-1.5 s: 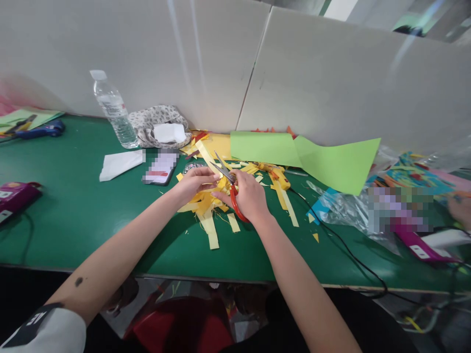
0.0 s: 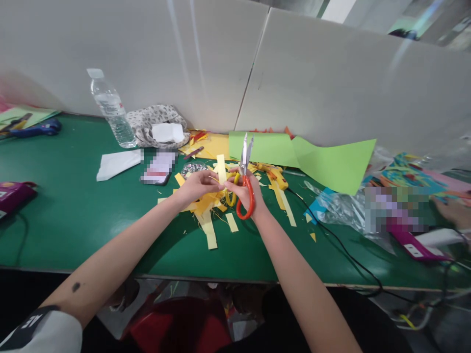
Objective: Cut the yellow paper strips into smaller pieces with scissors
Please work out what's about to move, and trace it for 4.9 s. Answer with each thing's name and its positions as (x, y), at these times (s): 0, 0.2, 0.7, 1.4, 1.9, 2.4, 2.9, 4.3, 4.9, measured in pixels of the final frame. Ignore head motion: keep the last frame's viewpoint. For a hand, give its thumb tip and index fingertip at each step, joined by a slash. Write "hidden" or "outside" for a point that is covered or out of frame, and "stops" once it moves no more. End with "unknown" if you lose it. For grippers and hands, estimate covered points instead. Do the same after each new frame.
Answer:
scissors with red and yellow handles: (243, 177) (242, 178) (231, 183) (230, 185) (230, 185) (230, 185) (242, 179) (240, 179) (235, 180)
pale yellow paper strip: (222, 171) (220, 170) (208, 159) (205, 158) (205, 157) (206, 158) (209, 160) (218, 168) (211, 178)
left hand: (225, 191)/(220, 181) (225, 184)/(219, 182) (218, 170)/(214, 173) (216, 170)/(214, 173) (216, 169)/(213, 173) (216, 169)/(213, 174) (217, 170)/(213, 173) (222, 179)/(217, 182) (211, 164)/(206, 168)
right hand: (224, 182)/(231, 172) (223, 182)/(230, 173) (219, 187)/(227, 172) (217, 188)/(228, 176) (217, 187)/(229, 177) (217, 187)/(229, 179) (226, 177)/(236, 171) (221, 185)/(226, 174) (218, 192)/(222, 179)

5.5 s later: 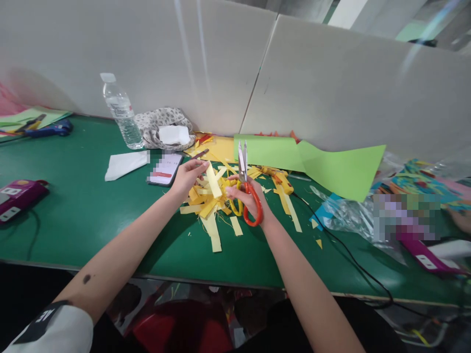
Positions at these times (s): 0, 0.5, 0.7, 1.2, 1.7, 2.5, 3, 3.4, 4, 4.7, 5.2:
scissors with red and yellow handles: (244, 183) (262, 190) (286, 194) (285, 194) (264, 189) (268, 188) (290, 197) (291, 205) (293, 194) (288, 182) (296, 182)
pale yellow paper strip: (213, 180) (210, 186) (212, 196) stops
golden yellow paper strip: hidden hidden hidden hidden hidden (234, 134) (263, 201) (261, 207) (263, 211) (260, 199) (258, 191)
left hand: (212, 163)/(208, 166) (210, 169)/(208, 174) (209, 170)/(207, 173) (234, 174)/(233, 175) (232, 168)/(232, 171) (243, 142)/(241, 149) (260, 220)/(252, 214) (260, 220)/(254, 205) (264, 222)/(253, 227) (256, 210)/(253, 205) (250, 191)/(241, 194)
right hand: (227, 188)/(229, 179) (241, 196)/(247, 185) (264, 196)/(274, 187) (270, 190)/(269, 185) (249, 194)/(254, 185) (252, 186)/(257, 185) (268, 196)/(276, 190) (266, 206)/(276, 196) (266, 198)/(279, 189) (270, 186)/(279, 178) (275, 182)/(285, 177)

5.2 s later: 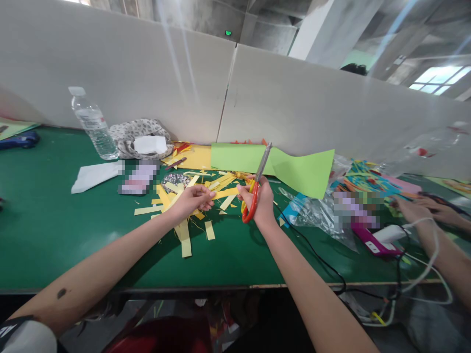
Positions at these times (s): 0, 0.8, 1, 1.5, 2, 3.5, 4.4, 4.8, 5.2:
scissors with red and yellow handles: (256, 183) (257, 185) (261, 185) (258, 188) (243, 194) (234, 199) (234, 199) (238, 197) (242, 197)
golden yellow paper strip: (225, 193) (224, 196) (223, 196) (228, 198) (218, 200) (215, 203) (214, 201) (214, 196) (215, 209)
left hand: (217, 194)/(210, 197) (211, 186)/(207, 188) (209, 183)/(207, 182) (217, 199)/(213, 204) (211, 189)/(206, 190) (217, 202)/(210, 200) (216, 199)/(212, 200) (219, 203)/(213, 205) (216, 203)/(216, 202)
right hand: (238, 185)/(248, 180) (240, 188)/(250, 181) (241, 186)/(251, 180) (238, 191)/(247, 182) (222, 201)/(230, 192) (214, 213)/(222, 198) (214, 211)/(222, 198) (216, 207)/(226, 195) (222, 196)/(230, 193)

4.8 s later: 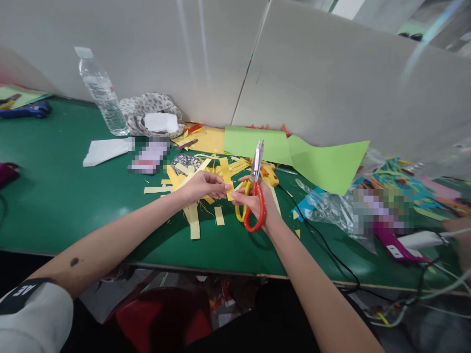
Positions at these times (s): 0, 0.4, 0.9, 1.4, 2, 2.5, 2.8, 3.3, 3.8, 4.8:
scissors with red and yellow handles: (255, 184) (259, 184) (268, 178) (269, 179) (274, 178) (282, 175) (272, 177) (240, 191) stops
golden yellow paper strip: (227, 180) (228, 195) (234, 203) (232, 205) (236, 201) (242, 197) (235, 204) (228, 180) stops
left hand: (232, 189)/(225, 190) (229, 188)/(229, 188) (235, 187)/(233, 191) (240, 198)/(235, 200) (239, 207)/(236, 201) (240, 202)/(237, 199) (241, 202)/(236, 201) (227, 172)/(226, 175) stops
right hand: (229, 192)/(241, 181) (237, 182)/(245, 179) (240, 183)/(255, 174) (241, 183)/(255, 174) (246, 180)/(261, 171) (253, 178)/(269, 169) (244, 182)/(258, 172) (222, 198)/(239, 178) (221, 198)/(238, 181) (222, 195)/(237, 186)

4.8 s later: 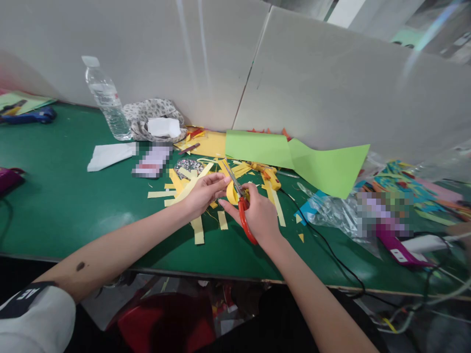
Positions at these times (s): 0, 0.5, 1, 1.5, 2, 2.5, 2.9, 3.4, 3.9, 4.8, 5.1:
scissors with red and yellow handles: (241, 197) (242, 196) (242, 194) (242, 193) (243, 193) (243, 193) (255, 188) (256, 187) (276, 182) (264, 186) (253, 190)
golden yellow paper strip: (230, 183) (229, 181) (229, 182) (232, 187) (232, 186) (232, 187) (232, 190) (234, 192) (231, 206) (232, 206) (236, 200)
left hand: (232, 179)/(231, 182) (232, 178)/(230, 181) (232, 179)/(228, 182) (235, 182)/(233, 186) (235, 183)/(232, 187) (236, 186)/(232, 188) (236, 187)/(232, 188) (235, 184)/(232, 185) (238, 191)/(235, 190) stops
right hand: (226, 200)/(240, 191) (225, 200)/(240, 191) (225, 201)/(242, 191) (227, 199)/(243, 191) (228, 199)/(245, 191) (227, 200)/(243, 192) (236, 191)/(247, 188) (235, 199)/(244, 186) (249, 187)/(263, 176) (243, 193)/(252, 183) (237, 200)/(243, 185)

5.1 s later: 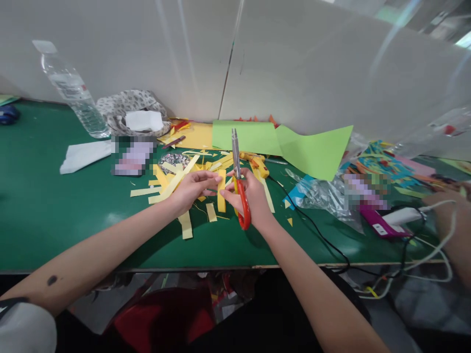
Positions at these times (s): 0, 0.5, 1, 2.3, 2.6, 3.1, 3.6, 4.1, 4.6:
scissors with red and yellow handles: (238, 178) (241, 177) (232, 182) (230, 184) (233, 183) (231, 184) stops
golden yellow paper strip: (222, 190) (222, 189) (214, 173) (213, 176) (212, 173) (213, 176) stops
left hand: (222, 180)/(219, 179) (223, 183)/(218, 180) (210, 167)/(207, 165) (212, 173)/(207, 165) (211, 171)/(206, 165) (213, 174)/(207, 167) (211, 175)/(200, 172) (212, 175)/(197, 172) (212, 173)/(195, 178)
right hand: (222, 190)/(228, 175) (222, 189)/(231, 173) (212, 194)/(234, 170) (213, 192)/(233, 172) (216, 192)/(235, 170) (215, 194)/(231, 172) (214, 194)/(230, 173) (214, 193)/(229, 175) (217, 189)/(229, 176)

